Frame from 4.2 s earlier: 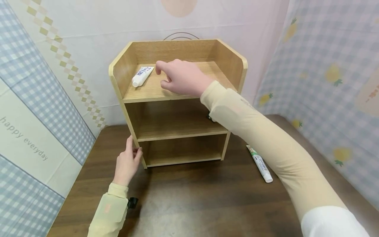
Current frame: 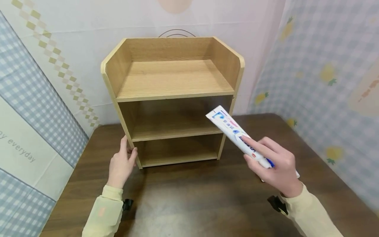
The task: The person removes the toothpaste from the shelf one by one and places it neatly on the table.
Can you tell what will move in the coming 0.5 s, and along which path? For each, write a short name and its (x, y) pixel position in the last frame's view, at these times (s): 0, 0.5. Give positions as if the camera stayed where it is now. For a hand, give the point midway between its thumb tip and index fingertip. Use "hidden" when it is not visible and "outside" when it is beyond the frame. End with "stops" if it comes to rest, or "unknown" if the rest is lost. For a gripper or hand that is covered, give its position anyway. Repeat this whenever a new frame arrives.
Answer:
white and blue toothpaste tube: (239, 136) (258, 149)
right hand: (247, 148) (263, 158)

